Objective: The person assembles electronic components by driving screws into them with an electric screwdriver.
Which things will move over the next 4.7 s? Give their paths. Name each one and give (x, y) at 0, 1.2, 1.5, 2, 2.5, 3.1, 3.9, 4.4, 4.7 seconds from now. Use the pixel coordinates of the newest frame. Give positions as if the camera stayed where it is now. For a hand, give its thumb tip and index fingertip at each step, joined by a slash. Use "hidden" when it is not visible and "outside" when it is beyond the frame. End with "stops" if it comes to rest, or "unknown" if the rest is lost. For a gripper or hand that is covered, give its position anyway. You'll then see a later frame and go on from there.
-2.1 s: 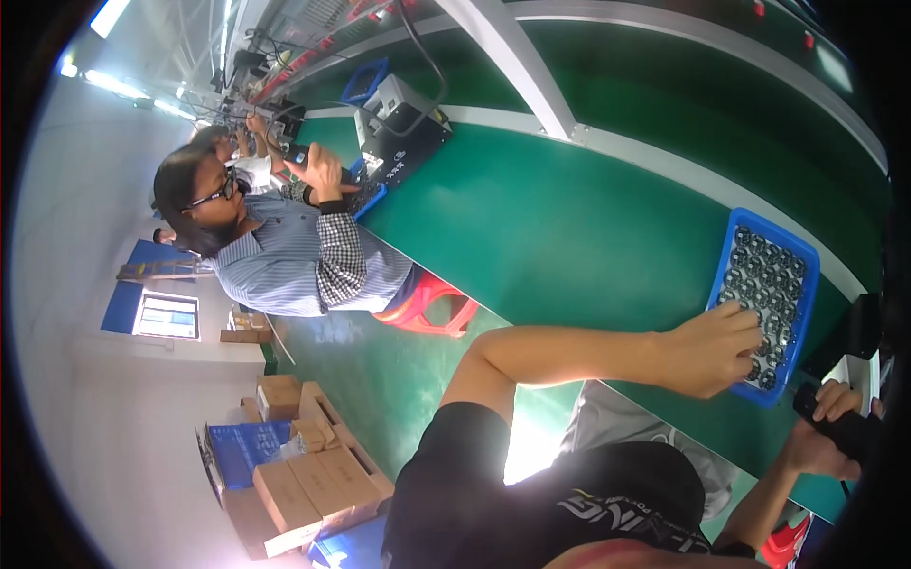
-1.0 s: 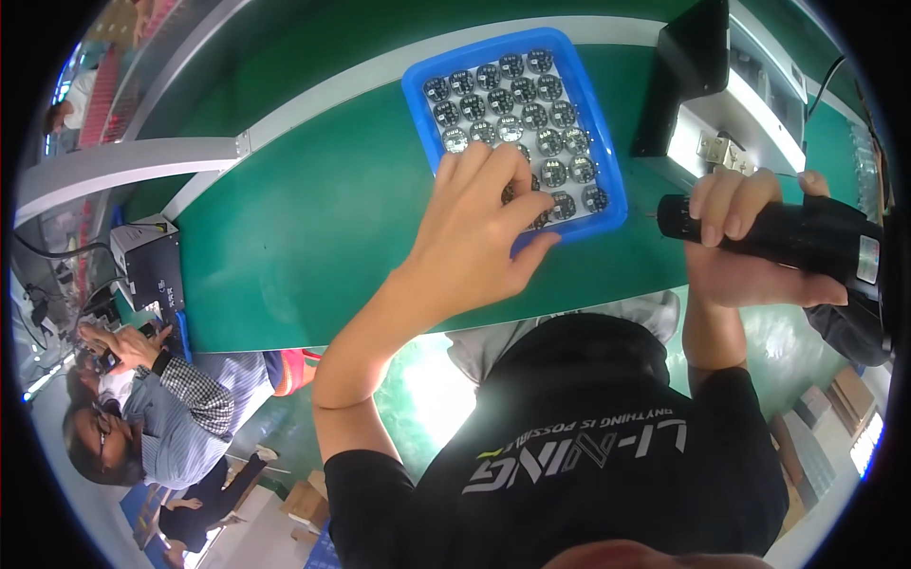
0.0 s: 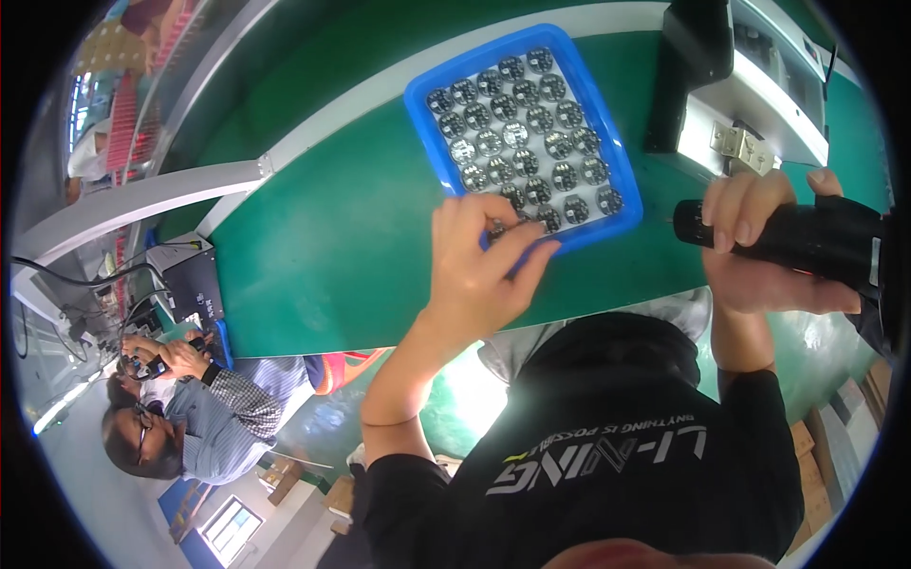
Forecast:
black electric screwdriver: (787, 238) (682, 200) (672, 199) (703, 196) hidden hidden (745, 207) (681, 181) (656, 189)
left hand: (546, 246)/(537, 231) (561, 267)/(559, 236) stops
right hand: (845, 343)/(819, 167) (785, 311)/(651, 102) (770, 317)/(625, 106) (810, 334)/(664, 93) unknown

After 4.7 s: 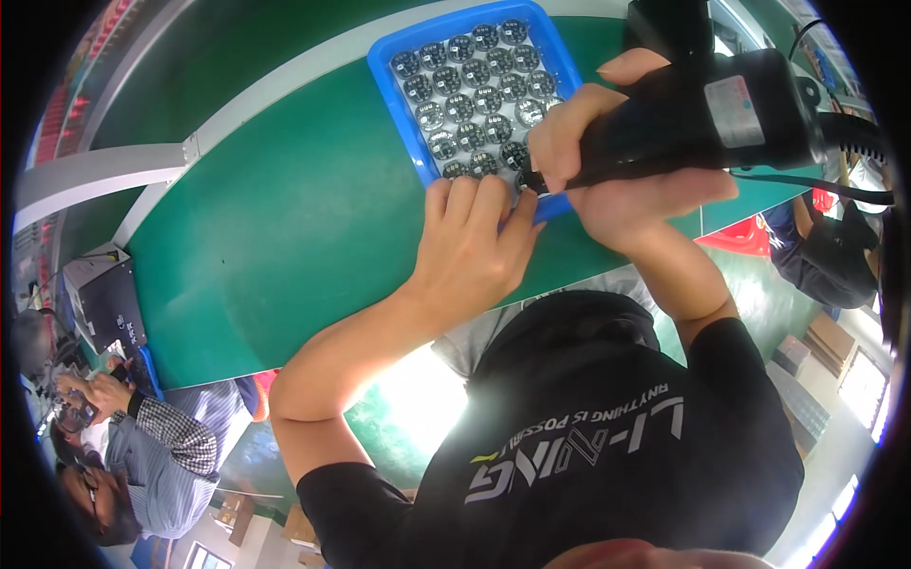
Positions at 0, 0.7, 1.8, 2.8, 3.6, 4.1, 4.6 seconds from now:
black electric screwdriver: (676, 128) (850, 138) (814, 137) (686, 123) (674, 71) (833, 161) (796, 201)
right hand: (760, 211)/(589, 47) (885, 265)/(855, 135) (863, 195)/(830, 111) (777, 222)/(642, 52) (736, 115)/(596, 2) (878, 233)/(828, 104) (841, 307)/(811, 126)

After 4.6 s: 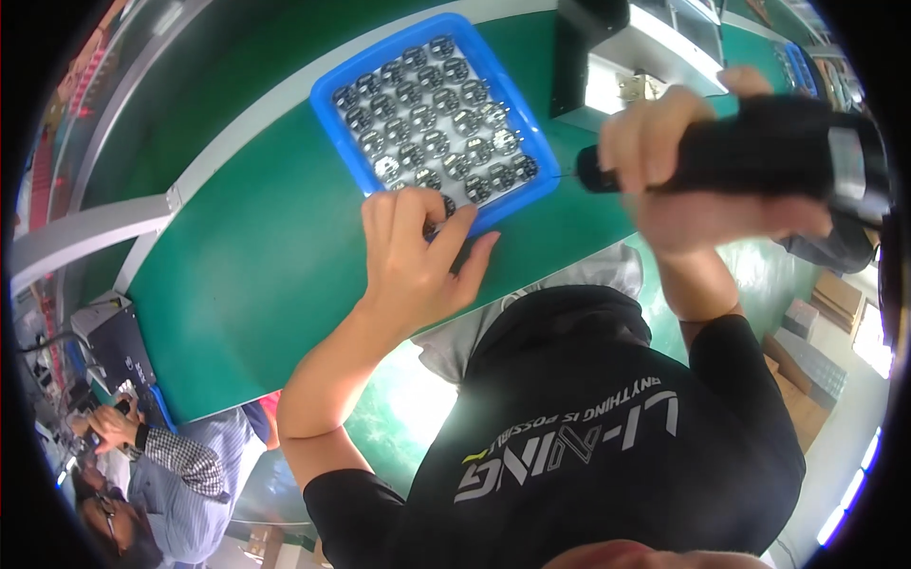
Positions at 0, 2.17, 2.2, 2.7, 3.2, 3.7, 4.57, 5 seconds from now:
black electric screwdriver: (733, 154) (733, 91) (721, 97) (545, 140) (547, 136) (659, 136) (736, 185) (748, 185)
left hand: (477, 237)/(469, 209) (432, 238)/(429, 209) (434, 241)/(429, 213) (454, 257)/(437, 223) (459, 252)/(443, 224) (452, 252)/(438, 227) (431, 214)/(432, 203) (425, 219)/(427, 202)
right hand: (816, 260)/(726, 63) (820, 136)/(681, 9) (820, 159)/(679, 7) (698, 248)/(470, 61) (685, 227)/(472, 62) (794, 225)/(661, 24) (795, 250)/(739, 125) (791, 252)/(748, 138)

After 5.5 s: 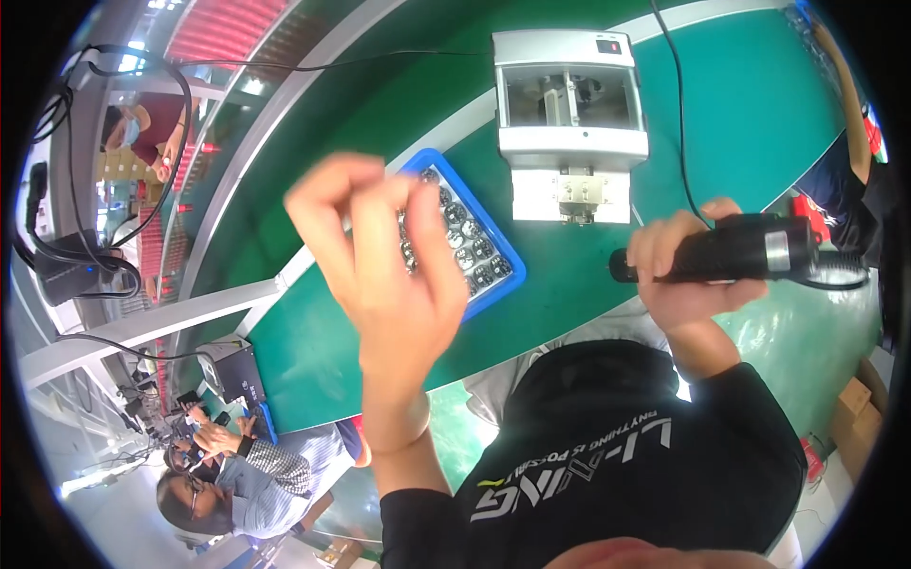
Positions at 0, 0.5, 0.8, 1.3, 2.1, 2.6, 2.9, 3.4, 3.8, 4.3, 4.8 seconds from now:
black electric screwdriver: (719, 253) (732, 241) (731, 234) (722, 222) (758, 168) (707, 131) (686, 119) (710, 107) (668, 91) (636, 82) (542, 131)
left hand: (420, 194)/(419, 188) (515, 392)/(555, 400) (432, 438)/(487, 496) (402, 418)/(387, 429) (320, 313)/(276, 345) (318, 286)/(288, 302) (314, 285)/(288, 296) (315, 279)/(291, 289) stops
right hand: (770, 313)/(705, 204) (797, 278)/(734, 190) (815, 297)/(749, 165) (816, 279)/(733, 156) (862, 257)/(769, 62) (832, 202)/(687, 58) (793, 189)/(637, 53) (830, 178)/(644, 4) (806, 152)/(623, 27) (772, 127)/(584, 34) (735, 314)/(503, 19)

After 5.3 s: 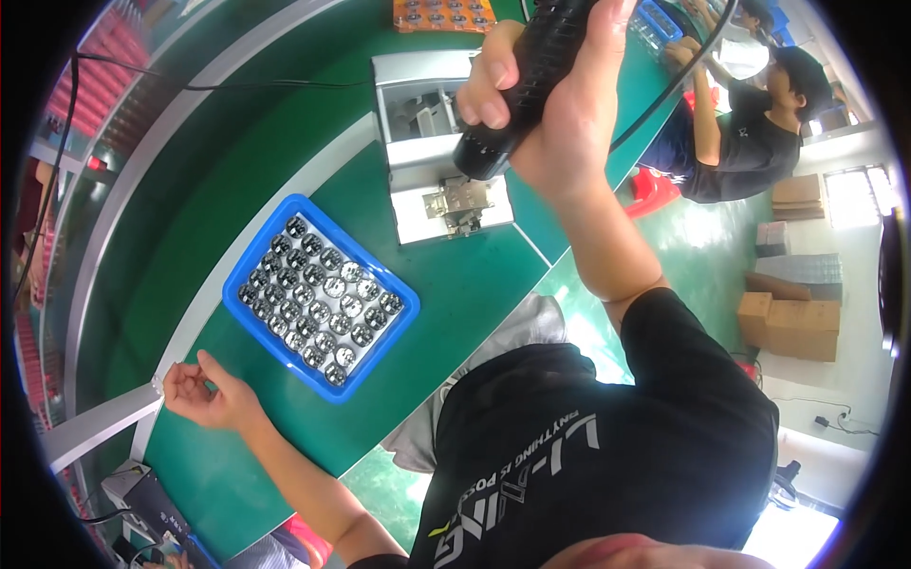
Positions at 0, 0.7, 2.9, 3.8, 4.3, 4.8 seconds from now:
black electric screwdriver: (534, 71) (550, 70) (578, 93) (620, 131) (559, 143) (484, 215)
right hand: outside (658, 37)/(518, 20) (690, 111)/(554, 47) (731, 169)/(601, 60) (671, 184)/(516, 78) (639, 219)/(428, 110)

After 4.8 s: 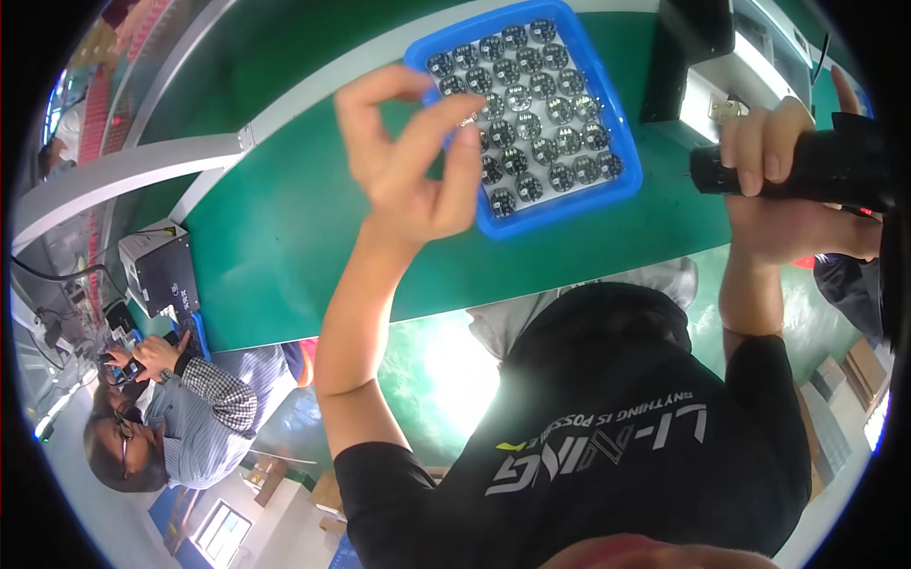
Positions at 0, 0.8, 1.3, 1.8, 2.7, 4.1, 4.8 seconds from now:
black electric screwdriver: (800, 168) (774, 193) (793, 204) (799, 227) (798, 186) (795, 208) (717, 211)
orange fixture board with components: outside outside outside outside outside (317, 119) (317, 119)
left hand: (460, 121)/(463, 102) (533, 219)/(527, 202) (535, 136)/(526, 122) outside (323, 34)/(324, 44) (219, 152)/(224, 152) (459, 102)/(454, 90)
right hand: (880, 282)/(812, 57) (844, 294)/(803, 108) (845, 282)/(811, 136) (834, 285)/(805, 167) (837, 245)/(800, 138) (859, 290)/(824, 140) (816, 362)/(777, 164)

